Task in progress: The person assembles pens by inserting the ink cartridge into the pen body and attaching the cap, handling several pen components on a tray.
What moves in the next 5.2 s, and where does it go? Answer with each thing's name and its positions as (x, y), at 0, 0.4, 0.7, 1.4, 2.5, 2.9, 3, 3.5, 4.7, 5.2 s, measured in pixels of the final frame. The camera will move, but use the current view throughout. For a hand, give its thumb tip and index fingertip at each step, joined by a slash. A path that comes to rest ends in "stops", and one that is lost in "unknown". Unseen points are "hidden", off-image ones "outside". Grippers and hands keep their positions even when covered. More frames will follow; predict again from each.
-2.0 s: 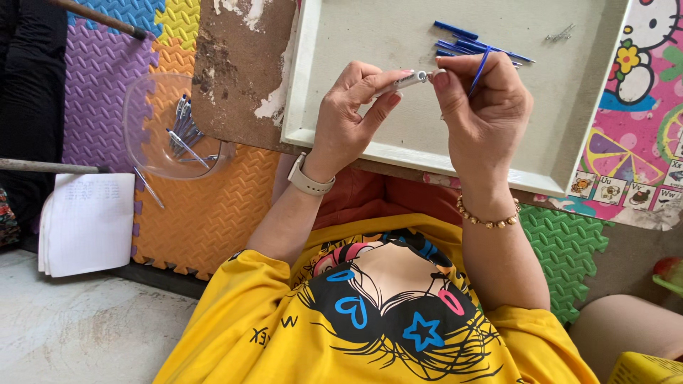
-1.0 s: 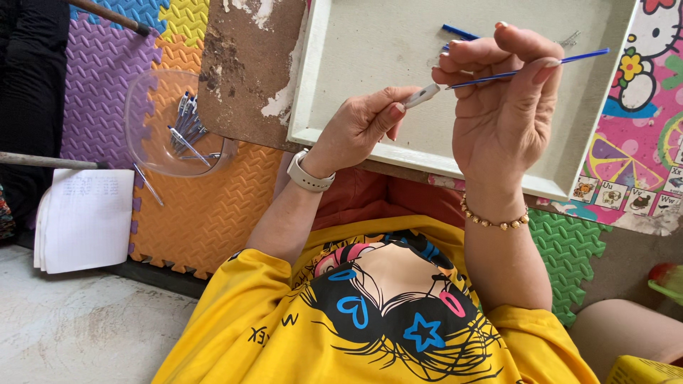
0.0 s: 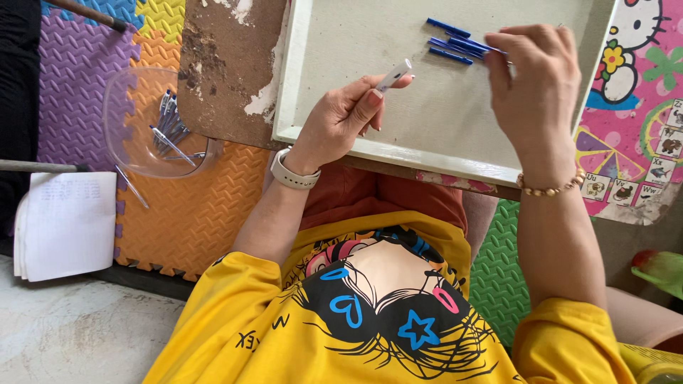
clear pen barrel with white clip: (388, 81) (390, 78) (390, 78) (402, 89) (416, 85) (415, 84) (416, 85) (403, 85) hidden hidden
short blue pen plunger: (448, 28) (451, 35) (452, 40) (452, 61) hidden hidden hidden hidden hidden hidden
left hand: (379, 98)/(406, 77) (382, 92)/(408, 78) (380, 94)/(406, 78) (392, 103)/(414, 93) (396, 104)/(414, 83) (394, 103)/(414, 81) (395, 103)/(414, 82) (375, 106)/(392, 82) outside outside
right hand: (492, 47)/(490, 34) (456, 27)/(445, 14) (457, 43)/(435, 29) (436, 58)/(451, 42) (463, 65)/(450, 65) (455, 65)/(442, 65) (455, 65)/(445, 69) (489, 70)/(473, 63) (515, 89)/(500, 89) (524, 90)/(513, 88)

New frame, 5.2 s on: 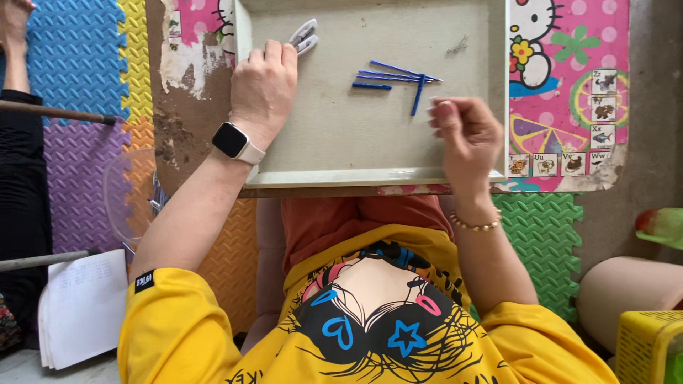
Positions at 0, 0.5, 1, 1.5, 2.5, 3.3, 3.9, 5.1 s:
clear pen barrel with white clip: (301, 49) (346, 113) (341, 108) (344, 109) (351, 116) (351, 119) (344, 111) (347, 113)
blue ink refill: (402, 70) (402, 70) (402, 70) (402, 70) (402, 70) (402, 70) (402, 70) (426, 62)
small metal spring: hidden hidden (471, 47) (443, 62) (375, 97) hidden hidden hidden
left hand: (284, 52)/(283, 50) (333, 128)/(341, 112) (331, 125)/(338, 98) (329, 126)/(342, 103) (336, 129)/(351, 112) (337, 130)/(351, 113) (329, 125)/(341, 105) (335, 126)/(348, 106)
right hand: (443, 106)/(437, 105) (463, 53)/(458, 45) (474, 53)/(469, 33) (467, 54)/(459, 36) (381, 99)/(383, 93) (374, 107)/(379, 98) (370, 106)/(360, 83) (407, 76)/(456, 30)

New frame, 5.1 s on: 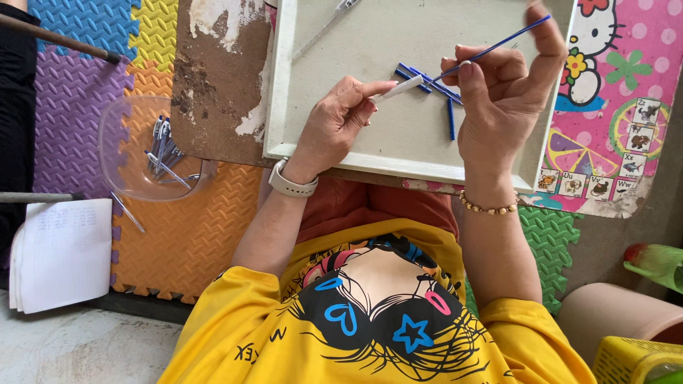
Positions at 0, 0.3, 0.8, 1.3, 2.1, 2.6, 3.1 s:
short blue pen plunger: (451, 118) (451, 118) (451, 118) (452, 101) (441, 79) hidden hidden
right hand: (466, 62)/(534, 18) (457, 58)/(550, 20) (486, 94)/(479, 84) (455, 110)/(451, 76) (448, 77)/(448, 50) (429, 88)/(425, 66) (433, 83)/(430, 79)

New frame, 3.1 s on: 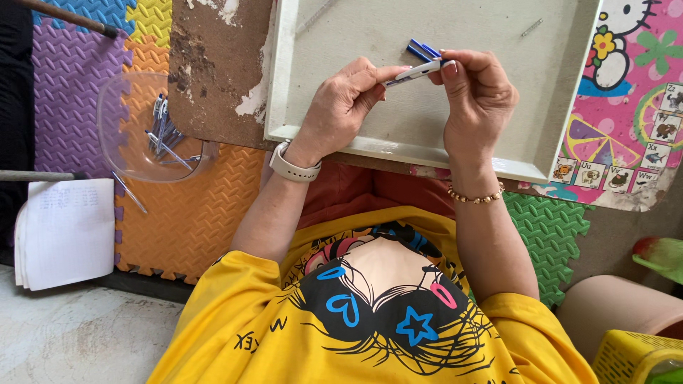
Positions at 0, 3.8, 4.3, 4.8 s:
clear pen barrel with white clip: (406, 76) (176, 138) (170, 145) (94, 217)
left hand: (383, 89)/(407, 68) (167, 136)/(166, 128) (171, 144)/(150, 136) (94, 222)/(113, 215)

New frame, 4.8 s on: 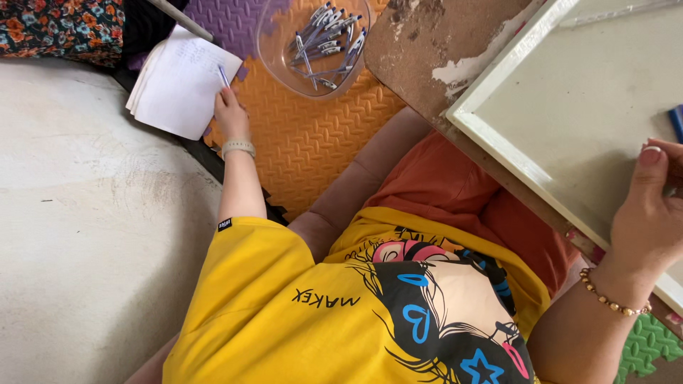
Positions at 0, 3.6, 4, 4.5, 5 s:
clear pen barrel with white clip: (225, 81) (374, 12) hidden hidden hidden
clear pen barrel with white clip: (624, 12) (624, 12) (624, 12) (624, 12) (653, 26)
left hand: (224, 86)/(238, 88) (355, 20)/(361, 3) (517, 84)/(532, 43) (561, 78)/(581, 43) (602, 36)/(678, 8)
right hand: (657, 149)/(650, 146) outside outside outside outside

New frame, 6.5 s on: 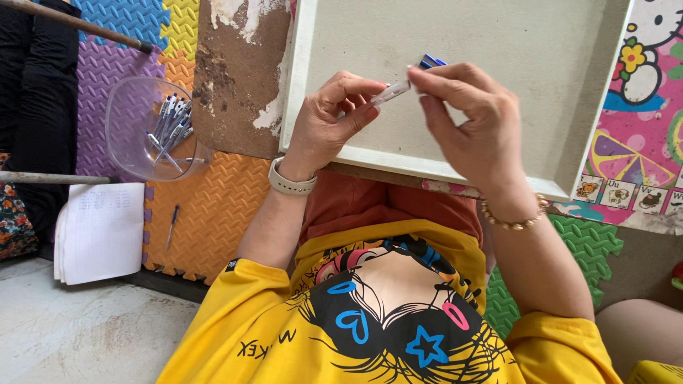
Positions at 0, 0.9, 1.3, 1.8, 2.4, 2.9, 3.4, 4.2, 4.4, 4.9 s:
blue ink refill: hidden (469, 59) (434, 84) (465, 63) (486, 65) hidden hidden hidden hidden hidden
left hand: (379, 109)/(386, 90) (378, 110)/(384, 90) (374, 108)/(381, 91) (374, 110)/(381, 92) (374, 108)/(380, 93) (375, 110)/(381, 94) (370, 104)/(373, 85) (372, 104)/(375, 87) (371, 103)/(376, 85) (378, 103)/(385, 83)
right hand: (426, 86)/(415, 71) (479, 75)/(468, 59) (409, 90)/(418, 86) (434, 66)/(444, 65) (459, 68)/(468, 65) (414, 90)/(411, 61) (438, 75)/(423, 58) (416, 66)/(437, 51) (431, 63)/(433, 57) (411, 81)/(415, 78)

